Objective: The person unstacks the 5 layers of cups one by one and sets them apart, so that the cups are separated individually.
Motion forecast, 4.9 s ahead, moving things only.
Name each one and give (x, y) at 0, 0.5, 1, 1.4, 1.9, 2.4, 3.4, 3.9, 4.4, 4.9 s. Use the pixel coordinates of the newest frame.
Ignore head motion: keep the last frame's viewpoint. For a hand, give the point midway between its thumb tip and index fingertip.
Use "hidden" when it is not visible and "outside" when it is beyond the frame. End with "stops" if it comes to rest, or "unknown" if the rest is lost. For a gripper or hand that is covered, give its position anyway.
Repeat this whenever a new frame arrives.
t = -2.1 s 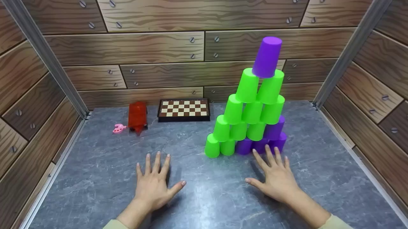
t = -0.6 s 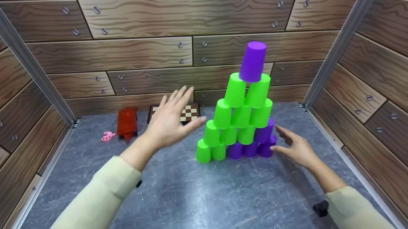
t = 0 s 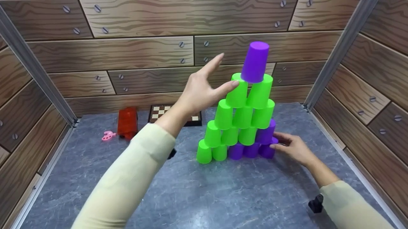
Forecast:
purple plastic cup: (256, 62) (256, 61) (252, 60) (200, 71) (134, 116) (111, 144) (110, 151) (110, 151) (108, 154) (108, 154)
left hand: (235, 72) (257, 61) (256, 63) (207, 73) (145, 115) (122, 143) (122, 149) (120, 149) (116, 126) (179, 95)

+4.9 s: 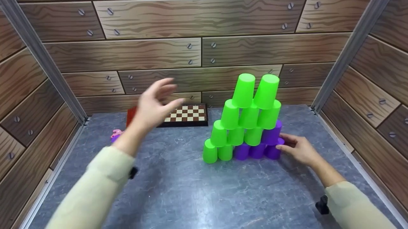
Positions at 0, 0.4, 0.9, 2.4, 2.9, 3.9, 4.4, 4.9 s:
green plastic cup: (244, 90) (244, 90) (244, 90) (152, 106) (123, 130) (114, 159) stops
left hand: (186, 94) (235, 85) (252, 86) (159, 103) (130, 126) (122, 154) (125, 157) (124, 157)

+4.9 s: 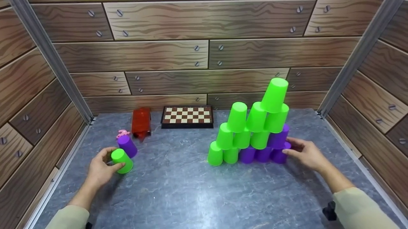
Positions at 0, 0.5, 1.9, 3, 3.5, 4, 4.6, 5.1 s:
green plastic cup: (275, 95) (275, 95) (275, 95) (267, 93) (236, 96) (196, 111) (150, 133) (120, 161)
left hand: (129, 158) (129, 158) (265, 92) (277, 88) (246, 90) (204, 105) (157, 127) (127, 153)

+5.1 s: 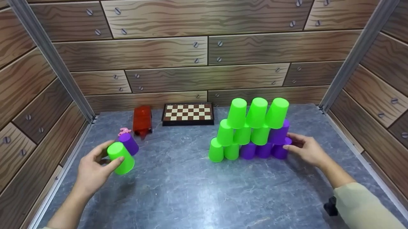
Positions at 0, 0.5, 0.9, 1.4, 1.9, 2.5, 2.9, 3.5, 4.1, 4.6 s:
green plastic cup: (120, 158) (112, 170) (114, 174) (117, 175) (117, 174) (119, 170) stops
green plastic cup: (237, 113) (237, 113) (237, 113) (237, 113) (237, 113) (237, 113) (237, 113) (238, 112) (226, 109) (174, 107)
left hand: (128, 151) (119, 164) (122, 169) (124, 170) (125, 170) (140, 140) (207, 112) (247, 106) (233, 104) (182, 103)

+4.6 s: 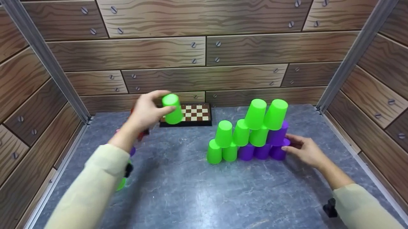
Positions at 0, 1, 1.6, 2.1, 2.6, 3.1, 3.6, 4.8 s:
green plastic cup: (172, 109) (142, 134) (144, 136) (143, 141) stops
left hand: (180, 104) (150, 130) (152, 132) (151, 137) (152, 138) (152, 138) (155, 124) (264, 108)

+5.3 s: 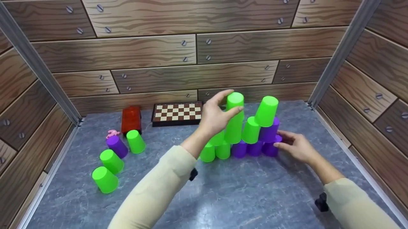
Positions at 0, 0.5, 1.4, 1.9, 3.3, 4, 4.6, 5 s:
green plastic cup: (235, 108) (187, 112) (132, 139) (129, 148) (130, 156) stops
left hand: (242, 102) (195, 107) (141, 134) (138, 144) (140, 152) (148, 134) (237, 106) (269, 104)

